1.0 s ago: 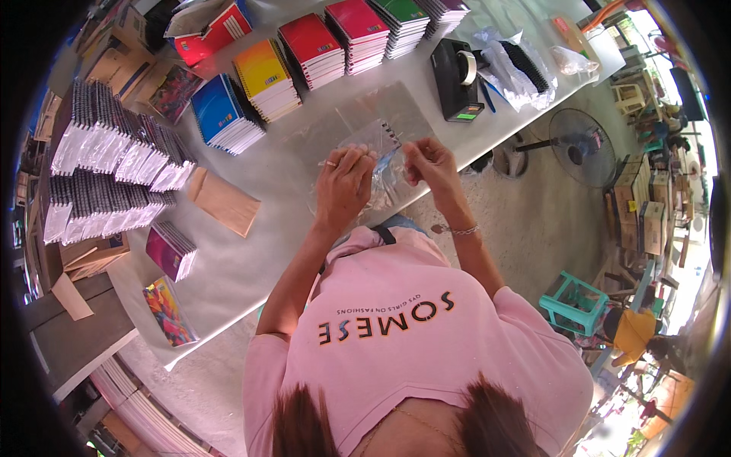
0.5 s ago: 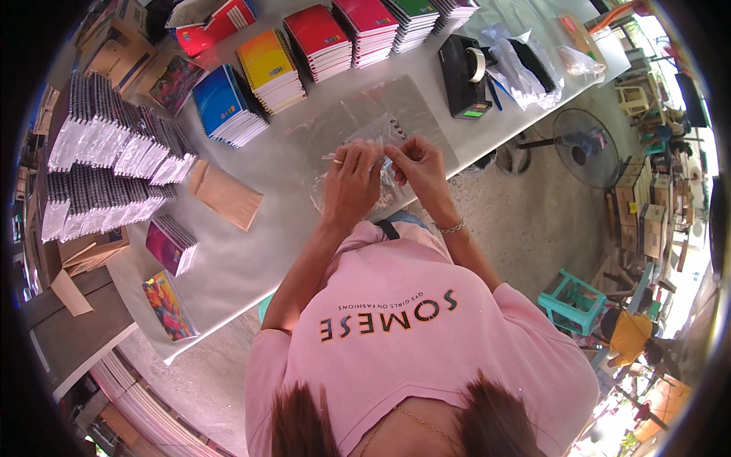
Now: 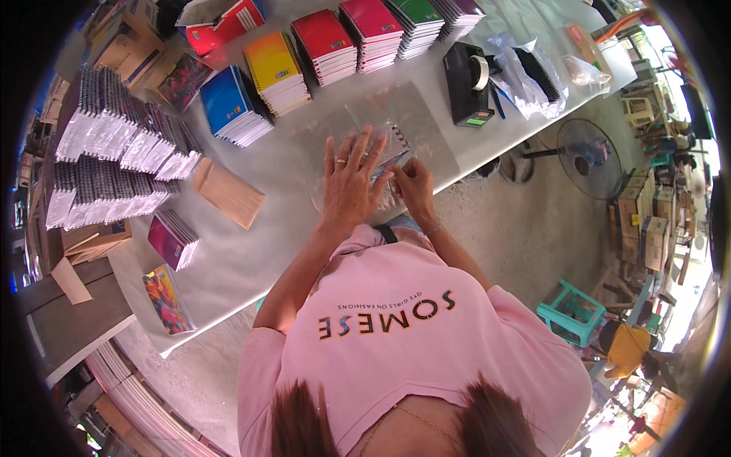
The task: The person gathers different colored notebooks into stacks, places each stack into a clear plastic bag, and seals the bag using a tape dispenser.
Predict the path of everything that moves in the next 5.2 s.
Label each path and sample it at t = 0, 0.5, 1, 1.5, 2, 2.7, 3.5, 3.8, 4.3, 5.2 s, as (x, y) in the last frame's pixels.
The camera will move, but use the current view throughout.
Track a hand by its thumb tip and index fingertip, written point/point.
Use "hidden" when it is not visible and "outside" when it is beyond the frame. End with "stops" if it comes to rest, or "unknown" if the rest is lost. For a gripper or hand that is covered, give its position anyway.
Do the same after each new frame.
stack of spiral notebooks in a clear plastic bag: (378, 153) (374, 132) (369, 156) (372, 153) (372, 153) (367, 153) (366, 149) (367, 152) stops
left hand: (386, 175)/(382, 133) (368, 157)/(345, 110) (361, 176)/(360, 147) (352, 167)/(345, 143) (321, 189)/(303, 150) (358, 182)/(362, 166) (354, 143)/(343, 131) (355, 151)/(358, 142) (368, 172)/(365, 143) (368, 160)/(366, 151)
right hand: (390, 167)/(398, 177) (408, 157)/(405, 125) (398, 156)/(389, 133) (413, 120)/(399, 90) (417, 142)/(406, 111) (382, 173)/(370, 153) (376, 148)/(368, 134) (379, 153)/(367, 138) (382, 171)/(372, 146) (381, 168)/(374, 150)

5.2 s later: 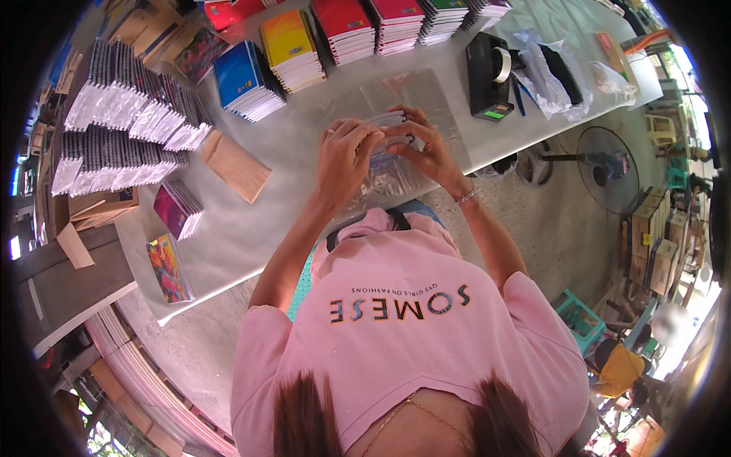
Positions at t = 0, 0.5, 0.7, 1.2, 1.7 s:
left hand: (379, 143)/(378, 134) (378, 155)/(380, 144) (372, 155)/(375, 151) stops
right hand: (392, 153)/(386, 134) (394, 149)/(390, 130) (461, 106)/(468, 96) (494, 94)/(494, 100) (497, 111)/(492, 113)

